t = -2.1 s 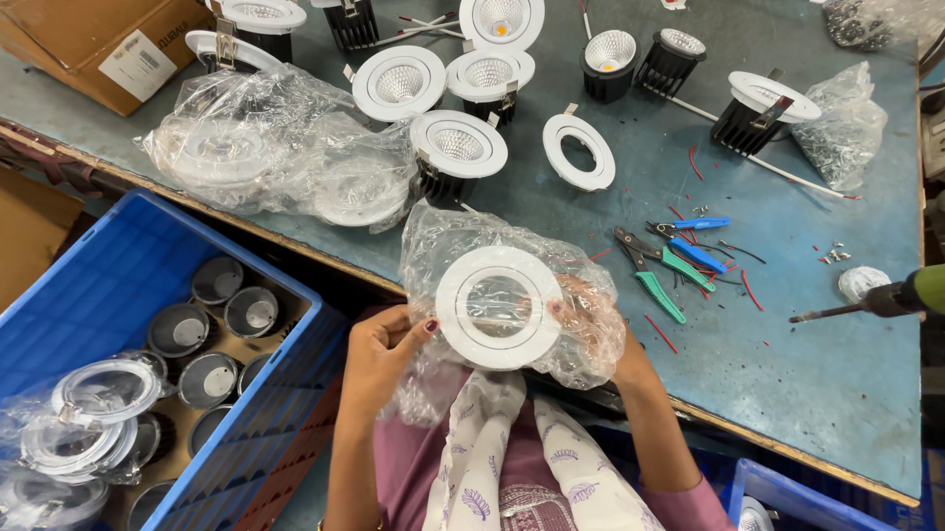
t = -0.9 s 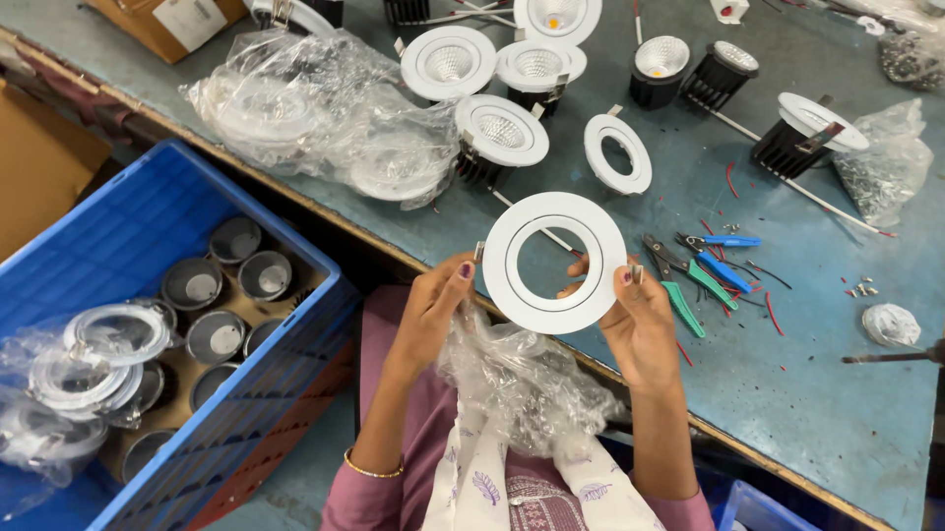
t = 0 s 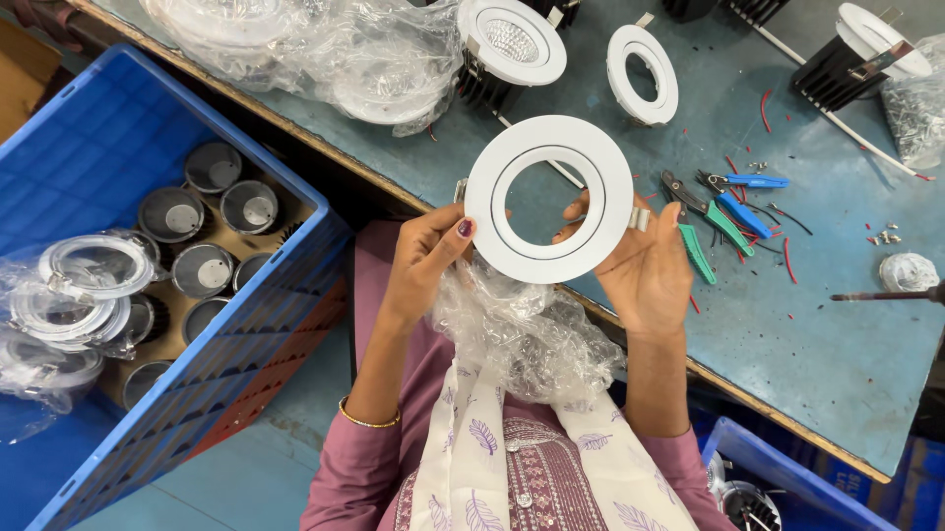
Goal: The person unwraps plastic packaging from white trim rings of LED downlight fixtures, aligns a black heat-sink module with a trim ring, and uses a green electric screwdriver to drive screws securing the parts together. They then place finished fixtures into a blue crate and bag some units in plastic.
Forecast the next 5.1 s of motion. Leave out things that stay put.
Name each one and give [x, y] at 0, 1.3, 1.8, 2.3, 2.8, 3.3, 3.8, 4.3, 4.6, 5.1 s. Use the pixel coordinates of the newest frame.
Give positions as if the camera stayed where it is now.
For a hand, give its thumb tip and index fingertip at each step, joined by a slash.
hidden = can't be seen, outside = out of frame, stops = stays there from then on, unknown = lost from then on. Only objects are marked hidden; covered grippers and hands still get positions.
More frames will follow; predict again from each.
white trim ring with spring clips: [548, 199] [627, 255] stops
clear plastic bag: [524, 336] [300, 320] [285, 332] [293, 332] [298, 324] [308, 310] [298, 307] [300, 285] [259, 216] [435, 11]
left hand: [469, 223]/[496, 215] [137, 265]/[168, 248] [176, 275]/[190, 266] [201, 303]/[208, 294] [242, 291]/[246, 276] [240, 295]/[227, 265] [205, 318]/[201, 291] [250, 290]/[288, 246] [217, 225]/[245, 182] [352, 17]/outside
right hand: [686, 206]/[595, 182] [580, 293]/[602, 264] outside outside outside [340, 357]/[292, 282] [341, 317]/[344, 285] [305, 297]/[323, 253] [323, 276]/[305, 168] [457, 41]/outside

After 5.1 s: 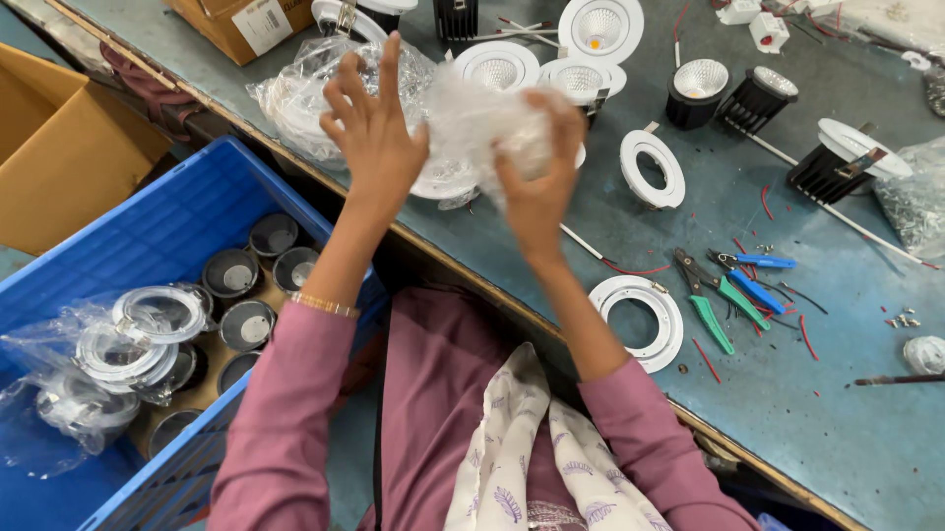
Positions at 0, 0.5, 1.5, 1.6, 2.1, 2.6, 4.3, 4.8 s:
clear plastic bag: [484, 130] [426, 104] [370, 77] stops
black heat-sink LED module with white cable: [697, 93] [697, 93] [697, 93] [697, 93] [691, 105] [811, 106] [631, 339] [631, 339]
green electric screwdriver: [912, 379] [912, 379] [912, 379] [912, 379] [912, 379] [912, 379] [912, 379] outside
left hand: [414, 130]/[390, 52] [410, 62]/[413, 51] [410, 303]/[464, 265] [539, 357]/[541, 310] [448, 309]/[422, 279] [532, 360]/[491, 295] [653, 314]/[669, 271] [732, 263]/[736, 257]
right hand: [497, 150]/[525, 100] [399, 70]/[397, 68] [522, 305]/[494, 260] [582, 237]/[561, 206] [648, 123]/[735, 63] [808, 94]/[876, 48] unknown

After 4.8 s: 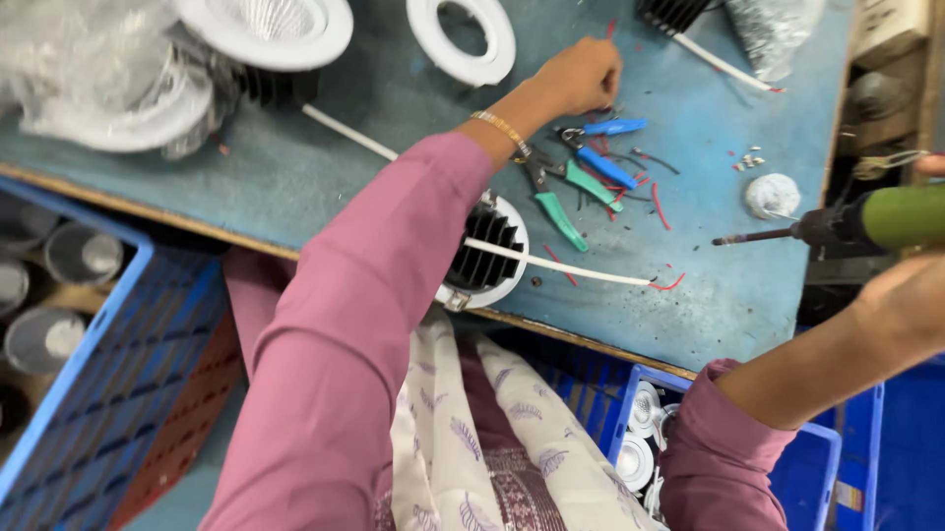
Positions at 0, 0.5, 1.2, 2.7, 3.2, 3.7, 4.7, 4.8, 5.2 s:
green electric screwdriver: [893, 220] [824, 191] [803, 208] [765, 249] [756, 251] [730, 256] [822, 353] [812, 369] [772, 339]
left hand: [606, 101]/[608, 94] [626, 98]/[629, 95] [621, 85]/[631, 77] unknown
right hand: outside/[937, 183] [921, 196]/[880, 190] [924, 161]/[869, 172] outside/[898, 234] [942, 236]/[882, 236] [906, 209]/[853, 216] [875, 348]/[875, 364] [869, 348]/[871, 364] [868, 342]/[874, 357]

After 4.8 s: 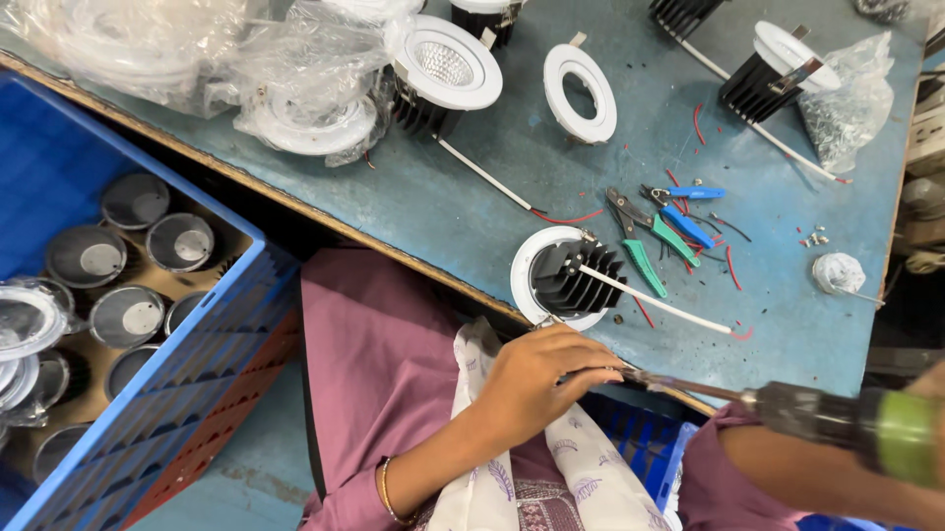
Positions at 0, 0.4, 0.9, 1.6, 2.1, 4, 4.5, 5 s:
white trim ring with spring clips: [560, 279] [560, 279] [560, 279] [560, 279] [555, 306] [555, 290] stops
green electric screwdriver: [886, 431] [846, 400] [856, 414] [814, 391] [815, 394] hidden [796, 392] [829, 437]
left hand: [609, 380]/[611, 364] [611, 373]/[603, 357] [612, 386]/[603, 366] [604, 273]/[603, 223] [628, 249]/[632, 246] outside outside [702, 217]/[713, 205]
right hand: [922, 439]/[923, 458] [919, 435]/[925, 452] [928, 454]/[939, 465] outside/[905, 411] [944, 526]/[829, 355] unknown

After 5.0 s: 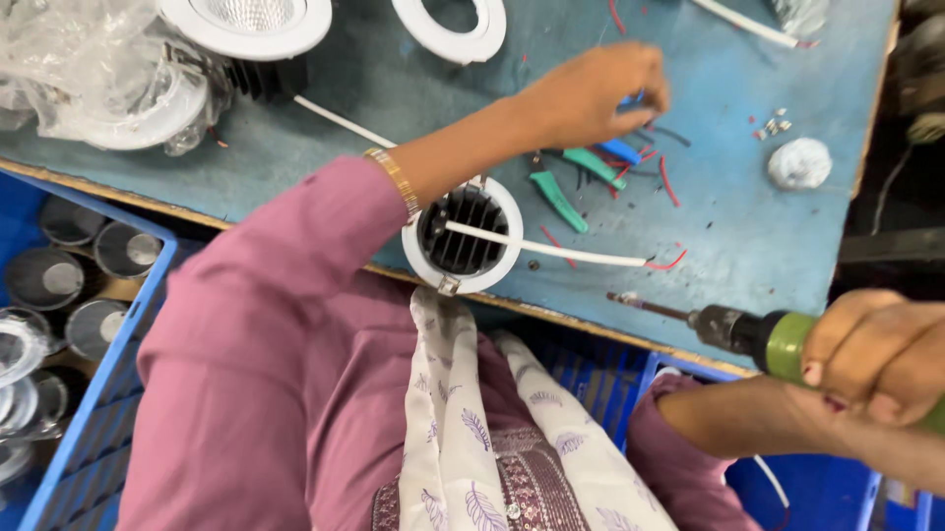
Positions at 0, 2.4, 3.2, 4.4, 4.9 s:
white trim ring with spring clips: [461, 239] [461, 239] [535, 241] [552, 234] [517, 245]
black heat-sink LED module with white cable: [464, 232] [464, 232] [563, 210] [581, 204] [547, 218]
green electric screwdriver: [805, 350] [911, 151] [691, 264] [717, 244] [761, 288]
left hand: [654, 120]/[663, 103] [513, 240]/[506, 218] [612, 150]/[620, 179] [615, 159]/[629, 157] [586, 159]/[590, 176]
right hand: [891, 378]/[902, 387] outside [868, 413]/[718, 198] outside/[729, 209] outside/[785, 244]

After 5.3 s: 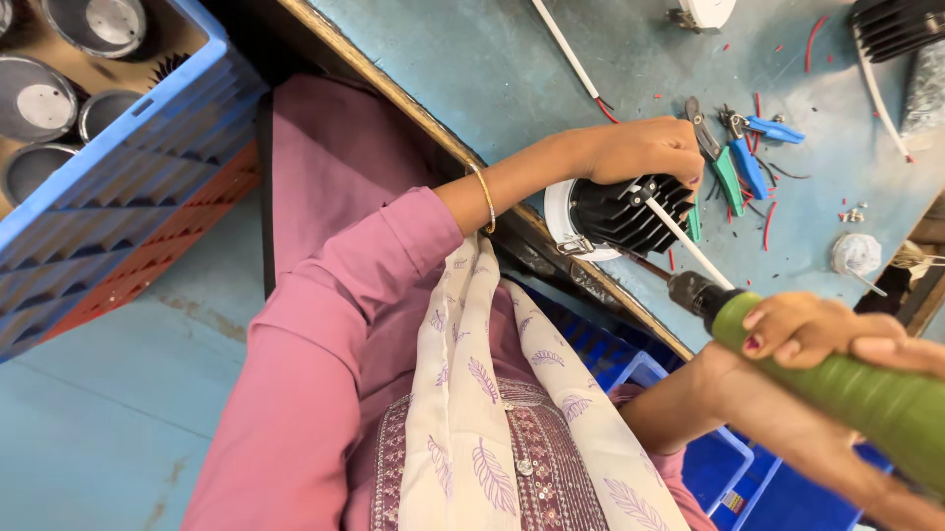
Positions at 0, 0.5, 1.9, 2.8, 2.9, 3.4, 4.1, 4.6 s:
white trim ring with spring clips: [579, 221] [578, 212] [612, 204] stops
green electric screwdriver: [827, 376] [829, 376] [895, 355] outside outside outside outside outside
left hand: [695, 177]/[666, 177] [685, 171]/[667, 195] [741, 101]/[740, 99] [753, 70]/[753, 72] [754, 70]/[755, 70] [764, 56]/[785, 38] [736, 185]/[746, 175] [725, 191]/[739, 177]
right hand: outside/[874, 350] [924, 530]/[833, 341] outside outside outside outside outside outside

